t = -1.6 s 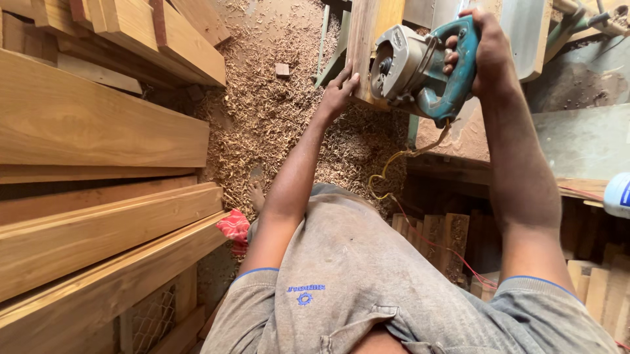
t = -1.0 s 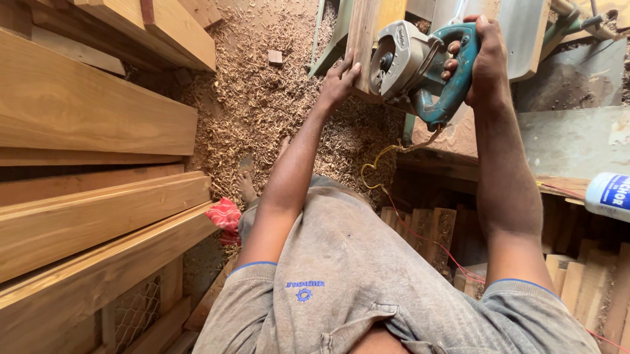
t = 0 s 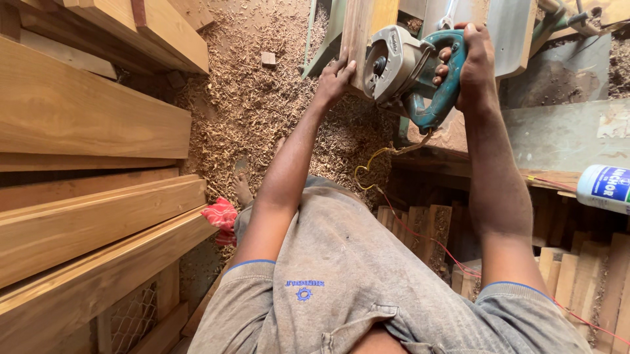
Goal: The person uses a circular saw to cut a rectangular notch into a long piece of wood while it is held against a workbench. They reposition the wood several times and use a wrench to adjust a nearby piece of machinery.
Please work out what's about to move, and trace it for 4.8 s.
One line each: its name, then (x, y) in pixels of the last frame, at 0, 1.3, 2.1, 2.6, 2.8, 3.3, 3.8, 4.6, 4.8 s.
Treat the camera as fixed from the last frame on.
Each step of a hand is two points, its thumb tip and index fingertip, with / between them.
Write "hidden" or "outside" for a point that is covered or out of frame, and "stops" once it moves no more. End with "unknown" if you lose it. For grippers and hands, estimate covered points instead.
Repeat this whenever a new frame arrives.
teal and silver circular saw: (413, 73) (414, 73) (413, 72) (410, 73) (410, 74) (407, 76) (404, 76) (398, 75) (398, 75)
right hand: (470, 27)/(459, 27) (453, 43)/(459, 26) (452, 45)/(456, 29) (450, 49)/(456, 33) (449, 50)/(454, 36) (445, 57)/(451, 43) (441, 60)/(449, 46) (435, 67)/(443, 53) (433, 69)/(441, 54)

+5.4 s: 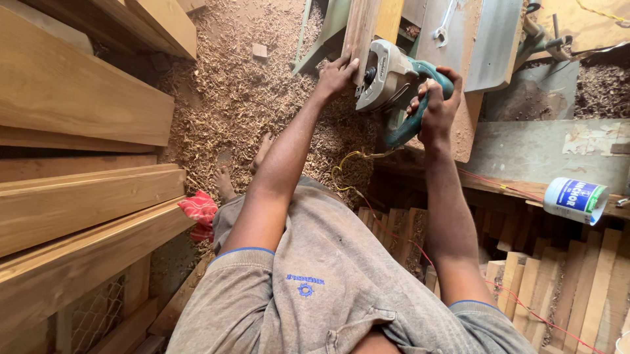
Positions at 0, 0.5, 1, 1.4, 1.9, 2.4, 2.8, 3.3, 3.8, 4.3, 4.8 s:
teal and silver circular saw: (396, 84) (411, 75) (428, 59) (430, 75) (428, 77) (422, 80) (420, 82) stops
left hand: (356, 61)/(348, 52) (356, 63)/(348, 52) (355, 65)/(348, 55) (353, 62)/(345, 47) (365, 77)/(343, 46) stops
right hand: (430, 82)/(439, 68) (455, 50)/(460, 36) (476, 12)/(469, 8) (475, 36)/(471, 27) (475, 40)/(473, 31) (468, 49)/(469, 38) (465, 55)/(468, 40) (464, 55)/(468, 41) (462, 56)/(466, 43) (460, 60)/(466, 45) (461, 63)/(467, 49)

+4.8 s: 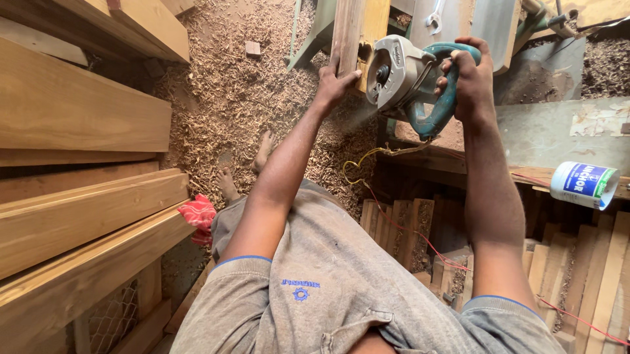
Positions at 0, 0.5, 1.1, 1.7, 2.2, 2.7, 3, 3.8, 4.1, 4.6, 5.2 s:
teal and silver circular saw: (413, 81) (411, 85) (407, 92) (401, 94) (398, 95) (405, 93) (412, 84) (437, 80) (450, 95) (459, 104) (441, 115)
long mortised wooden beam: (360, 28) (361, 27) (361, 31) (362, 29) (361, 30) (361, 29) (359, 32) (358, 13) (376, 11) (391, 19) (374, 8)
small wooden offcut block: hidden hidden hidden hidden hidden hidden hidden (327, 76) (327, 76) (334, 94) (322, 82)
left hand: (358, 75)/(336, 44) (360, 77)/(338, 45) (359, 77)/(338, 47) (359, 78)/(336, 46) (359, 76)/(336, 46) (358, 77)/(336, 46) (357, 78)/(335, 46) (342, 79)/(308, 59) (357, 83)/(317, 61) (365, 99)/(342, 71) (354, 75)/(321, 73)
right hand: (455, 55)/(461, 39) (450, 63)/(456, 49) (444, 77)/(449, 63) (434, 89)/(441, 76) (430, 97)/(438, 82) (441, 84)/(447, 67) (461, 53)/(463, 38) (507, 45)/(494, 49) (526, 72)/(512, 75) (537, 93)/(515, 93) (503, 126)/(497, 126)

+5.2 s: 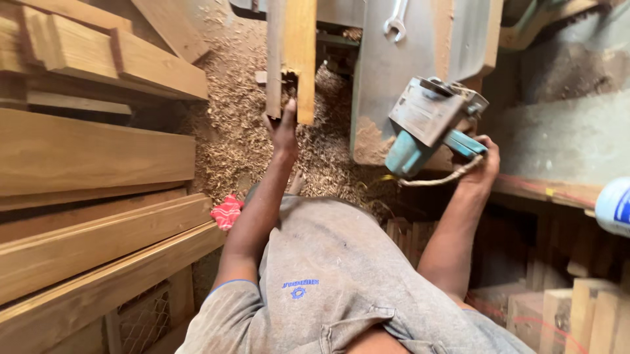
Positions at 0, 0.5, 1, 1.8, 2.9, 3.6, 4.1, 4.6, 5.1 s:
teal and silver circular saw: (435, 126) (442, 122) (446, 122) (455, 134) stops
long mortised wooden beam: (292, 41) (281, 42) (281, 42) (281, 42) outside outside outside outside outside
small wooden offcut block: (286, 110) (254, 151) (230, 163) hidden hidden outside stops
left hand: (294, 105)/(272, 105) (247, 137)/(251, 136) (211, 154)/(226, 152) (208, 104)/(216, 108) (264, 81)/(243, 66) (95, 17)/(117, 20) outside outside outside
right hand: (491, 138)/(482, 138) (490, 130)/(471, 122) (470, 146)/(451, 135) (341, 183)/(341, 181) (275, 82)/(268, 95) outside/(170, 10) outside outside outside

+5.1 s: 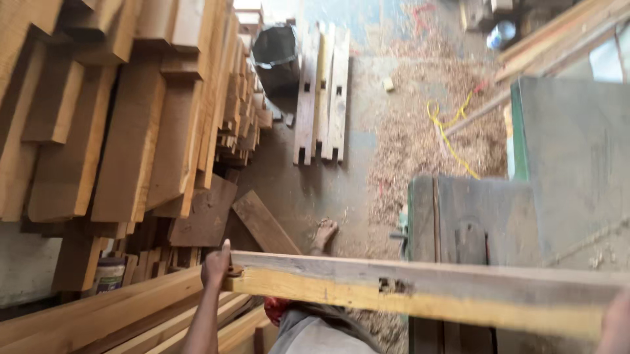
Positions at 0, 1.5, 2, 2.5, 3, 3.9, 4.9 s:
long mortised wooden beam: (404, 289) (442, 233) (449, 272) (444, 278) (434, 303) outside outside
left hand: (229, 238)/(228, 257) (324, 90)/(307, 85) (364, 88)/(341, 94) (345, 116)/(316, 116) (350, 275)/(346, 267) outside outside
right hand: (611, 265)/(610, 277) (602, 327)/(585, 334) outside outside outside/(495, 353) outside outside

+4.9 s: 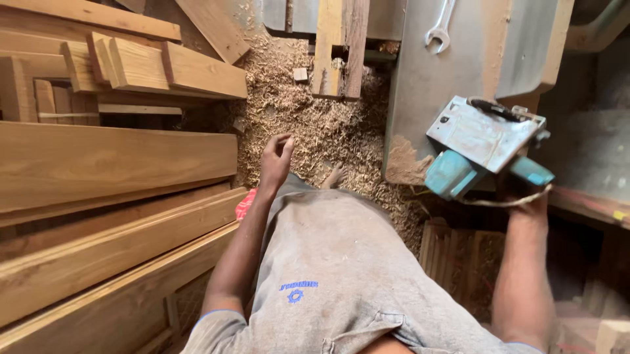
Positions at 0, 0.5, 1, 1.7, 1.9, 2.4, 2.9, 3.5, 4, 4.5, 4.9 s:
teal and silver circular saw: (484, 148) (451, 143) (433, 113) (416, 106) (418, 101) (421, 91) (432, 85) (434, 77) (434, 77) (432, 79) (427, 81)
left hand: (291, 139)/(290, 133) (314, 95)/(311, 81) (327, 84)/(327, 65) (338, 81)/(337, 65) (340, 81)/(339, 65) (341, 83)/(339, 68) (340, 86)/(337, 70) (342, 86)/(339, 68) stops
right hand: (522, 161)/(510, 158) (499, 155)/(497, 143) (426, 112)/(443, 81) (397, 92)/(412, 73) (398, 89)/(413, 69) (396, 77)/(410, 57) (412, 62)/(419, 43) (410, 58)/(419, 38) (408, 61)/(420, 39) (406, 66)/(422, 46) (402, 71)/(415, 51)

